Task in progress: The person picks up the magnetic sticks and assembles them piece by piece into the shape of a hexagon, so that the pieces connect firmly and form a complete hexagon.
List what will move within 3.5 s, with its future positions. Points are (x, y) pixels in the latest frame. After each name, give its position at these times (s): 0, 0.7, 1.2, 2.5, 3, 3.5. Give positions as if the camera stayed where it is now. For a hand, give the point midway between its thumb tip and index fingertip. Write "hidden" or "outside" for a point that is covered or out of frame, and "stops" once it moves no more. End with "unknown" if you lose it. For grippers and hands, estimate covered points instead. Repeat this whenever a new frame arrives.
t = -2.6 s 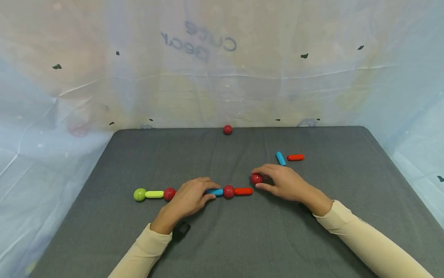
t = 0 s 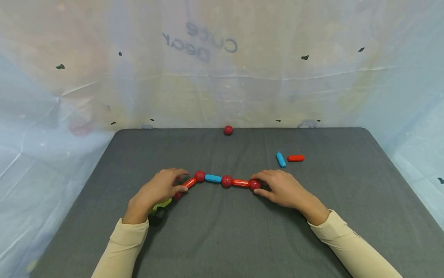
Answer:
chain of magnetic sticks and balls: (200, 177) (203, 167) (200, 172) (179, 186) stops
red magnetic ball: (255, 185) (255, 183) (254, 180) (232, 177) stops
left hand: (183, 185) (191, 183) (200, 187) (201, 182) stops
right hand: (250, 187) (250, 186) (250, 183) (227, 179) (236, 167) (243, 157)

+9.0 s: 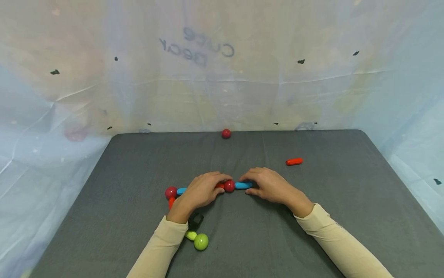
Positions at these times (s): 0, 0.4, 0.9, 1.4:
right hand: (240, 188) (242, 177) (234, 162) (227, 147)

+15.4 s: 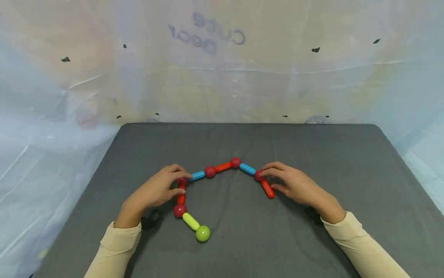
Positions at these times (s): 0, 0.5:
left hand: (186, 187) (185, 210)

